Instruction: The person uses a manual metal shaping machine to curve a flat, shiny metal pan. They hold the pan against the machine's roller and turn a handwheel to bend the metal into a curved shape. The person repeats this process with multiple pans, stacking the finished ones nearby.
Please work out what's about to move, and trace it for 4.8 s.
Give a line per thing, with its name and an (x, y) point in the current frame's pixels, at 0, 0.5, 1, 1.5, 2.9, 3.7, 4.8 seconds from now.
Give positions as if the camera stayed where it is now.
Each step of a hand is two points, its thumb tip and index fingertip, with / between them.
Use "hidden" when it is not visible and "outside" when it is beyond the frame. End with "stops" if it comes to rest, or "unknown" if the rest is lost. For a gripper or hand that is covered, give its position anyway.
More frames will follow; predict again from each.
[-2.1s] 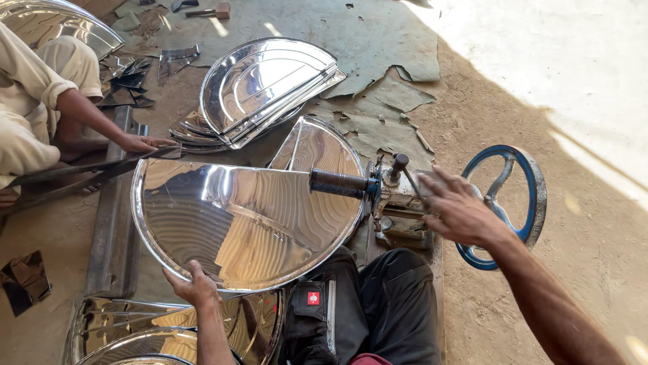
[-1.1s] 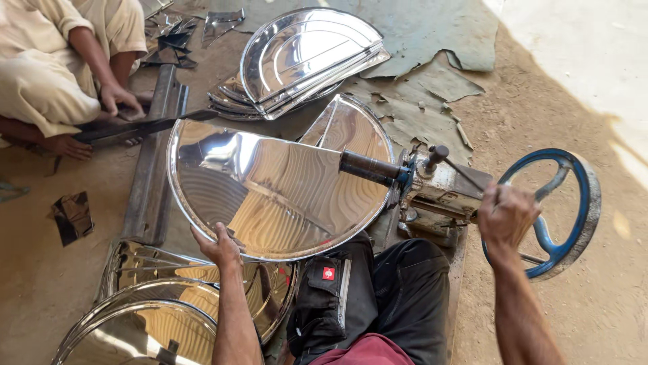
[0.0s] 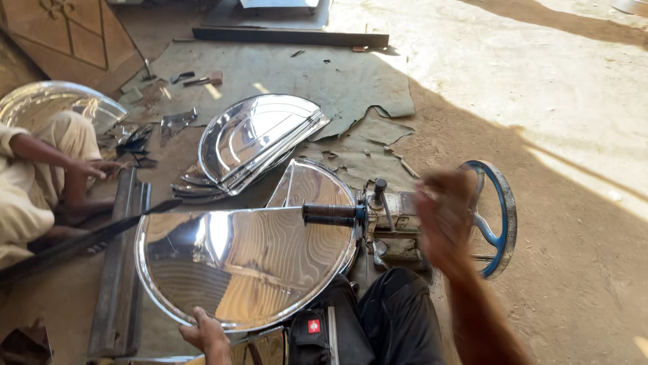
left hand: (195, 302)/(189, 311) (163, 300)/(185, 304) (162, 302)/(182, 304) (165, 303)/(184, 305) (164, 299)/(176, 302) (178, 309)/(201, 314) (166, 306)/(184, 309)
right hand: (418, 191)/(421, 184) (380, 204)/(384, 182) (377, 198)/(387, 186) (359, 351)/(367, 346) (481, 177)/(501, 171) (495, 242)/(503, 248) (373, 190)/(379, 173)

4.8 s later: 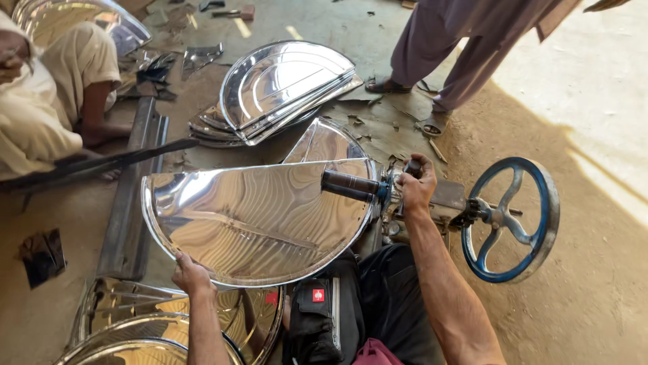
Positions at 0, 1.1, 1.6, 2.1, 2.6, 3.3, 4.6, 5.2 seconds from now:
shiny semicircular metal pan: (258, 220) (261, 219) (266, 223) (269, 225) (270, 218) (270, 216) (292, 214) (289, 210)
left hand: (173, 247)/(190, 253) (185, 256)/(203, 261) (181, 257)/(197, 262) (178, 259)/(197, 255) (182, 258)/(199, 258) (185, 256)/(197, 254) (191, 216)/(184, 228) (199, 204)/(192, 216)
right hand: (403, 171)/(413, 153) (541, 221)/(547, 228) (531, 176)/(561, 170) (546, 198)/(555, 200) (527, 178)/(561, 168) (533, 183)/(543, 186) (537, 180)/(548, 188) (530, 208)/(557, 208)

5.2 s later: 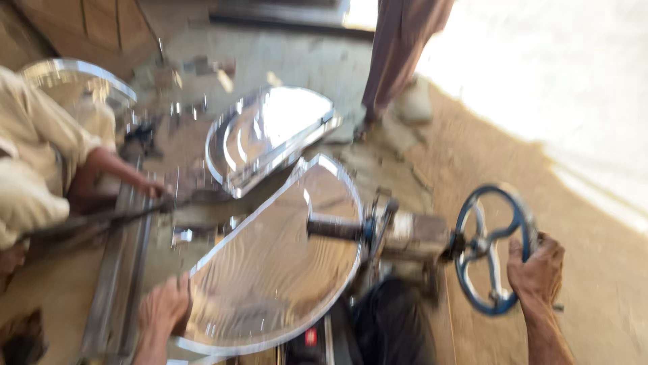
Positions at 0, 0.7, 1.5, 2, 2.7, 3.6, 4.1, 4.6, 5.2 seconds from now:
shiny semicircular metal pan: (278, 264) (288, 254) (289, 254) (294, 246) (295, 256) (300, 243) (301, 239) (296, 242) (301, 240)
left hand: (185, 271)/(178, 283) (197, 259)/(189, 272) (194, 280)/(185, 291) (221, 305)/(216, 323) (233, 308)/(232, 314) (247, 315)/(242, 329) (249, 306)/(241, 325) (266, 303)/(243, 314) (281, 297)/(253, 310)
right hand: (514, 240)/(540, 237) (514, 211)/(524, 216) (512, 207)/(522, 211) (517, 285)/(527, 287) (511, 210)/(523, 214) (509, 209)/(529, 216) (526, 258)/(538, 261) (509, 205)/(524, 215) (520, 267)/(533, 271)

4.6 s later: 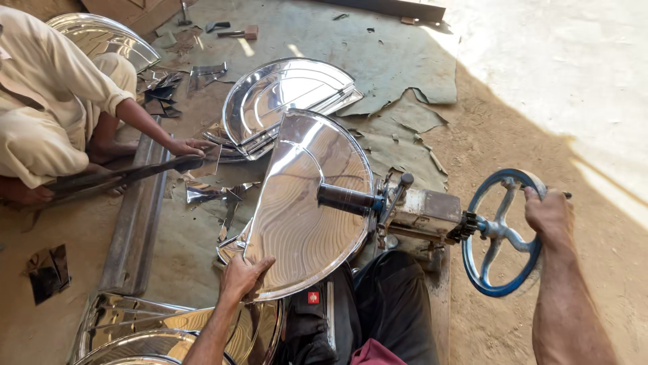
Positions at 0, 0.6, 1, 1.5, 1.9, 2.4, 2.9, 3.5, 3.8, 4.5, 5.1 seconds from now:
shiny semicircular metal pan: (306, 206) (311, 205) (312, 198) (311, 195) (312, 192) (312, 194) (311, 187) (307, 180) (306, 178) (303, 176) (302, 170)
left hand: (272, 259)/(249, 268) (287, 256)/(259, 266) (279, 264)/(277, 259) (278, 258)/(279, 254) (292, 256)/(292, 249) (297, 253)/(294, 253) (306, 246)/(296, 242) (315, 234)/(300, 241) (319, 237)/(311, 233) (320, 227)/(318, 229) (269, 163)/(271, 175)
right hand: (525, 188)/(540, 200) (528, 250)/(540, 256) (525, 191)/(554, 187) (536, 210)/(551, 213) (528, 236)/(555, 237) (543, 214)/(546, 220) (537, 204)/(568, 204) (523, 262)/(531, 268) (534, 218)/(565, 219) (532, 250)/(536, 255) (524, 185)/(531, 195)

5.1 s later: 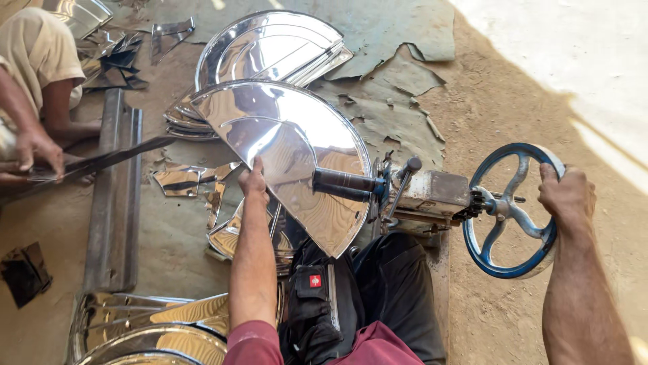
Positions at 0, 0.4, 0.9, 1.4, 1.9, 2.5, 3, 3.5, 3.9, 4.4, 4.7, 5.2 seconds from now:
shiny semicircular metal pan: (294, 154) (288, 142) (280, 143) (279, 142) (266, 138) (264, 133) (272, 135) (275, 135) (272, 133) (271, 134) (271, 137) (260, 143)
metal screw lever with knob: (402, 189) (402, 189) (402, 189) (402, 189) (402, 189) (402, 189) (402, 189) (418, 185) (401, 158) (400, 170) (425, 156) (411, 167)
left hand: (255, 149)/(258, 162) (251, 148)/(263, 166) (249, 158)/(261, 169) (260, 156)/(259, 155) (258, 158)/(257, 157) (254, 154)/(259, 153) (279, 157)/(270, 151) (292, 162)/(281, 150) (291, 162)/(281, 151) (290, 164)/(282, 153) (290, 165)/(280, 153) (286, 174)/(276, 159)
right hand: (545, 168)/(550, 177) (552, 179)/(556, 192) (535, 240)/(547, 251) (545, 170)/(556, 181) (535, 243)/(546, 252) (561, 206)/(559, 218) (458, 223)/(520, 213) (414, 221)/(399, 212) (387, 160)/(381, 146) (382, 160)/(384, 160) (409, 146)/(428, 162) (396, 175)/(395, 162)

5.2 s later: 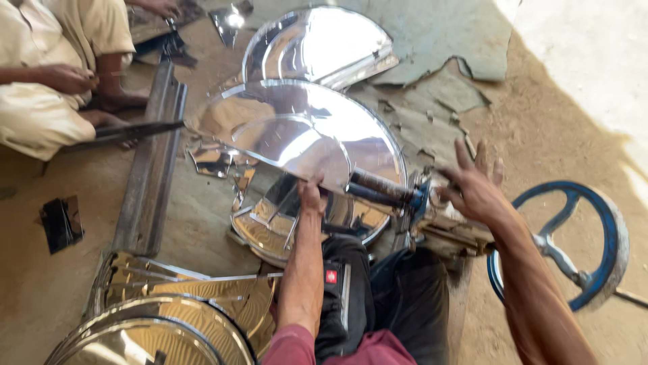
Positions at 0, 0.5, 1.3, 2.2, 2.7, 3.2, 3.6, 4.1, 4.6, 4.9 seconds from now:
shiny semicircular metal pan: (304, 137) (306, 133) (276, 145) outside outside outside outside outside outside hidden
shiny semicircular metal pan: (342, 211) (342, 211) (342, 211) (342, 211) (342, 211) (342, 211) (342, 211) (342, 187) (275, 254) (247, 315)
metal screw lever with knob: (453, 186) (476, 187) (444, 155) hidden hidden (453, 174) (452, 157) (452, 156) (456, 163) (456, 163)
left hand: (323, 171)/(315, 156) (323, 172)/(313, 158) (252, 180)/(247, 162) outside outside outside (266, 255)/(255, 250) (282, 212)/(288, 215) (154, 244)/(163, 240) outside/(109, 362)
right hand: (438, 192)/(438, 178) (481, 181)/(485, 204) (448, 176)/(447, 159) unknown

